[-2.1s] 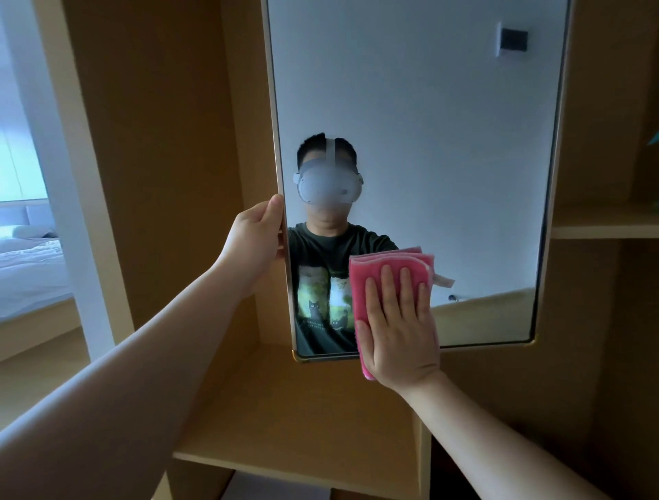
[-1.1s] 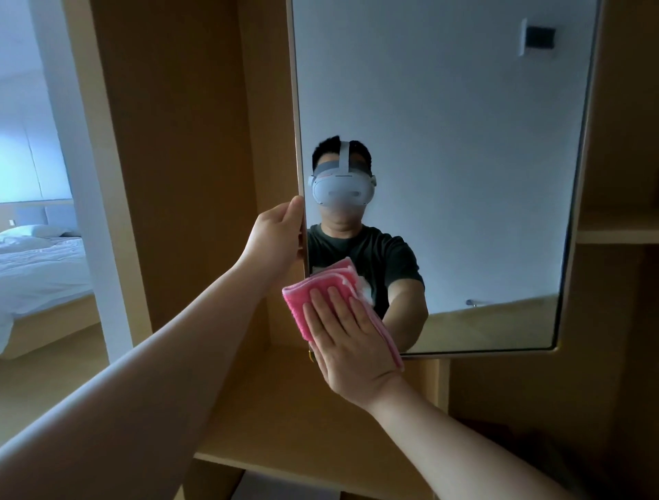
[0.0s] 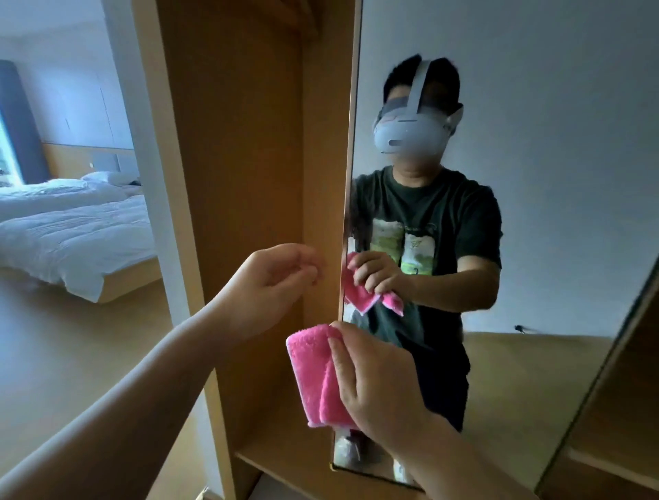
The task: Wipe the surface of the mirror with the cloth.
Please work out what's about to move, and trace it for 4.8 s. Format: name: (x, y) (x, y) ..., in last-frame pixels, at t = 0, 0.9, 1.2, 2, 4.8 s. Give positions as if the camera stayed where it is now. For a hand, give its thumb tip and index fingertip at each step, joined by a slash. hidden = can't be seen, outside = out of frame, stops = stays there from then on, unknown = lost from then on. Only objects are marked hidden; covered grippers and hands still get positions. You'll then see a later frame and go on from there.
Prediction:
pink cloth: (321, 375) (362, 99) (462, 7) outside hidden
left hand: (311, 268)/(329, 267) outside outside outside outside
right hand: (332, 334)/(326, 337) (362, 110)/(384, 86) (436, 4)/outside outside unknown

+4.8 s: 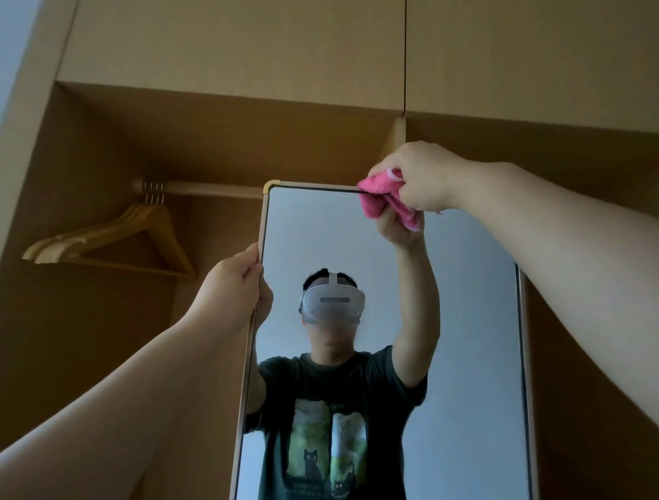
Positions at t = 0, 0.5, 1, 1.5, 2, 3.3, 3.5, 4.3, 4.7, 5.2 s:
pink cloth: hidden hidden (477, 201) (499, 204) (521, 240) (528, 336) (527, 348) (528, 406) (533, 443) (537, 491)
left hand: (259, 259)/(272, 252) (260, 260)/(273, 257) (262, 259)/(272, 260) (262, 258)/(268, 263) (261, 266)/(265, 279) (253, 336)/(265, 357) (248, 341)/(262, 358) (230, 468)/(252, 445) outside/(260, 464) outside

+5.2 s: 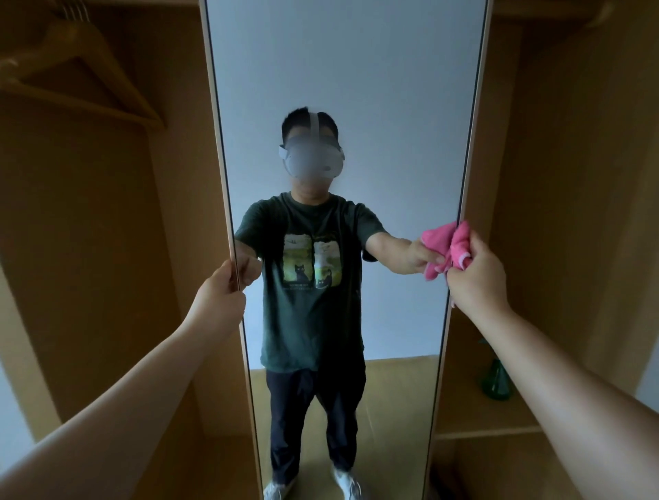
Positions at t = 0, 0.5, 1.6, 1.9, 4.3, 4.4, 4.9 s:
pink cloth: (460, 248) (456, 279) (448, 341) (448, 353) (437, 475) (437, 480) outside
left hand: (235, 296)/(253, 274) (235, 339)/(257, 312) (246, 395)/(258, 379) (246, 408)/(260, 383) outside/(254, 459) outside/(255, 461) outside/(255, 483)
right hand: (444, 260)/(452, 229) (440, 290)/(455, 254) (437, 355)/(446, 319) (436, 365)/(445, 329) (436, 492)/(429, 463) (437, 497)/(429, 471) outside/(424, 481)

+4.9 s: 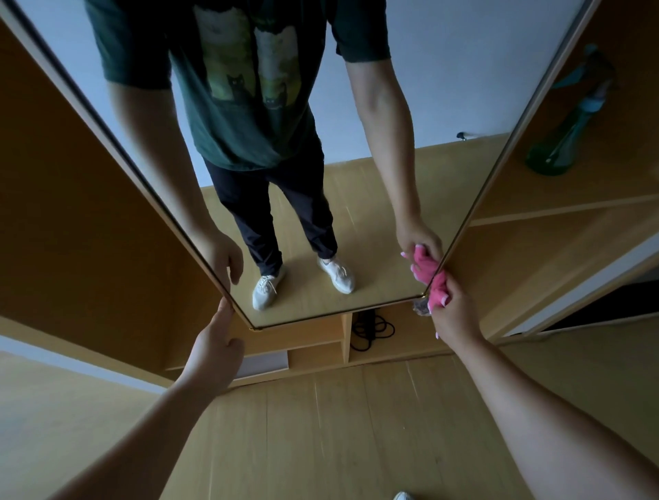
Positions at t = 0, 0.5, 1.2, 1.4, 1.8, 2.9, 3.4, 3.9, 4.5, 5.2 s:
pink cloth: (438, 292) (455, 299) outside hidden hidden hidden hidden hidden hidden hidden
left hand: (230, 340)/(226, 290) (244, 355)/(264, 327) outside unknown
right hand: (436, 307)/(434, 270) (454, 309)/(450, 276) unknown

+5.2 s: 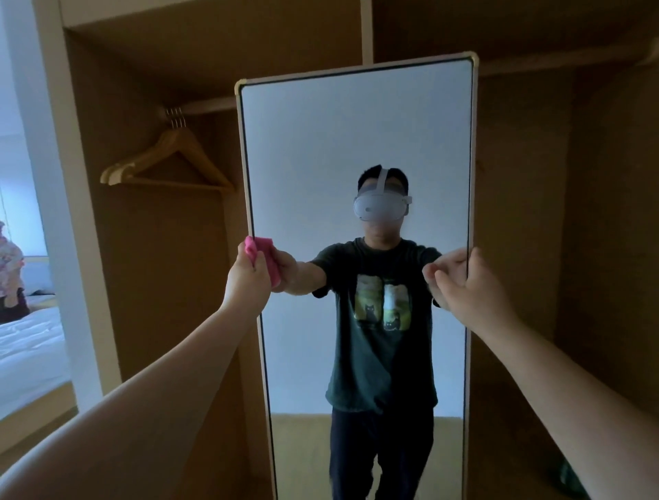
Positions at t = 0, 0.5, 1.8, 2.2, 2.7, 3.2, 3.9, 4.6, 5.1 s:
pink cloth: (252, 254) (253, 277) (264, 350) (266, 369) (270, 386) (272, 404) (274, 439) (277, 479) outside
left hand: (256, 247)/(261, 240) (257, 274)/(265, 267) (269, 348)/(278, 333) (272, 368)/(276, 350) (273, 377)/(281, 373) (276, 401)/(277, 390) (281, 436)/(285, 421) (285, 481)/(284, 457) outside/(288, 492)
right hand: (434, 267)/(455, 257) (437, 296)/(466, 274) (465, 374)/(451, 348) (461, 399)/(446, 370) (467, 420)/(456, 398) (463, 458)/(455, 432) outside/(461, 479) outside outside

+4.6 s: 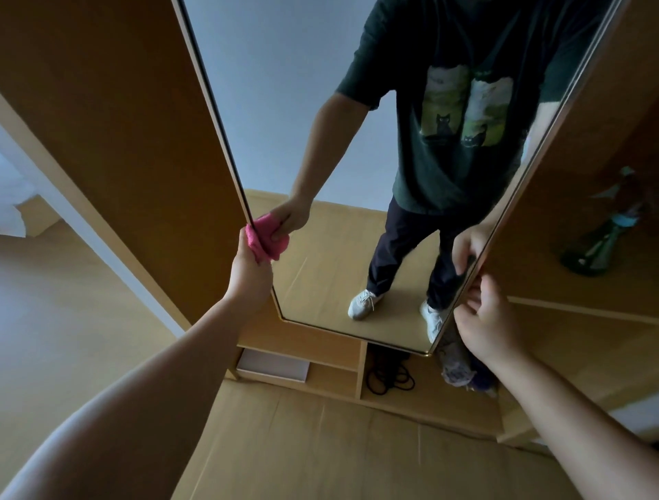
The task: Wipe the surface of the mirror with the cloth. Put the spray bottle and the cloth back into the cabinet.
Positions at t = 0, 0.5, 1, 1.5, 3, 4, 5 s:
pink cloth: (255, 243) (263, 270) (270, 291) (275, 311) outside outside (107, 17)
tall framed mirror: (381, 77) (381, 77) (381, 77) (381, 77) (381, 77) (395, 0) outside
left hand: (265, 246)/(264, 224) (268, 278)/(273, 256) (274, 292)/(278, 279) (276, 316)/(282, 298) unknown
right hand: (457, 305)/(470, 272) (451, 329)/(457, 294) (448, 348)/(447, 317) (444, 364)/(449, 329) (37, 105)/outside outside outside

